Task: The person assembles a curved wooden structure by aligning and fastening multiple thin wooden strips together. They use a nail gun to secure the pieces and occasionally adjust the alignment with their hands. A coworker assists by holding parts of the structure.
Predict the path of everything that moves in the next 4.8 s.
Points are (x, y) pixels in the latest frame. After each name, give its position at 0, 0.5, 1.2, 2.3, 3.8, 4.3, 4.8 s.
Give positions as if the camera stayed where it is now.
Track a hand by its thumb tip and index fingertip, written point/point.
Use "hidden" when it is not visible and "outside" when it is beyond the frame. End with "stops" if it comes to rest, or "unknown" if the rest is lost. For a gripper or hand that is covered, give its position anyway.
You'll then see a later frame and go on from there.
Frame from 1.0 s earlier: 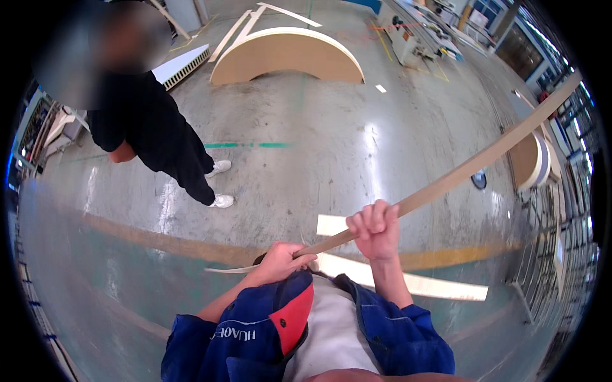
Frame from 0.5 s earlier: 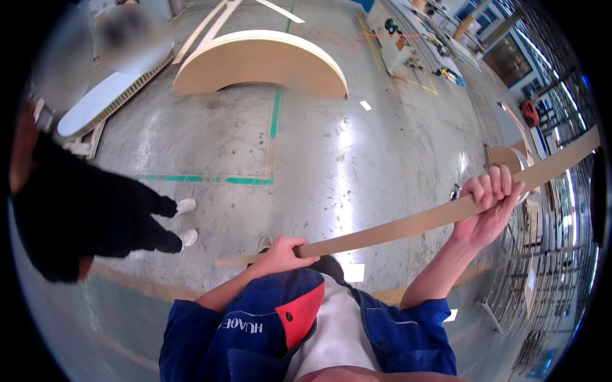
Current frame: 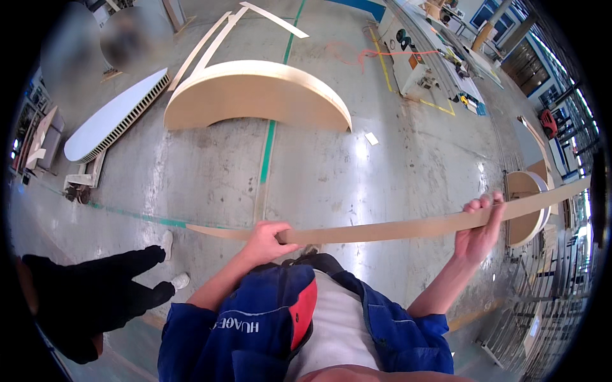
long thin wooden strip: (382, 231) (354, 115) (337, 76) (294, 43) (288, 32) (289, 35) (293, 45)
left hand: (299, 245)/(293, 235) (311, 118)/(309, 113) (305, 61)/(306, 56) (258, 46)/(257, 43) (245, 46)/(243, 44) (247, 50)/(246, 47) (252, 57)/(251, 55)
right hand: (506, 210)/(498, 197) (418, 109)/(410, 104) (426, 99)/(418, 99) (378, 47)/(371, 50) (358, 23)/(353, 24) (359, 25)/(354, 26) (362, 35)/(358, 36)

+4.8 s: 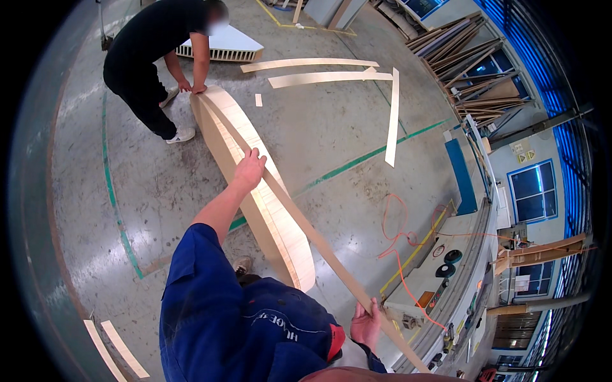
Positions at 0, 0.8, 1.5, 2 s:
long thin wooden strip: (301, 221) (277, 245) (269, 253) (281, 265)
left hand: (257, 169)/(260, 164) (267, 210)/(249, 201) (266, 228)/(256, 218) (283, 275)/(292, 279)
right hand: (377, 306)/(373, 299) (332, 310)/(327, 309) (311, 299)/(308, 298) (288, 286)/(284, 283)

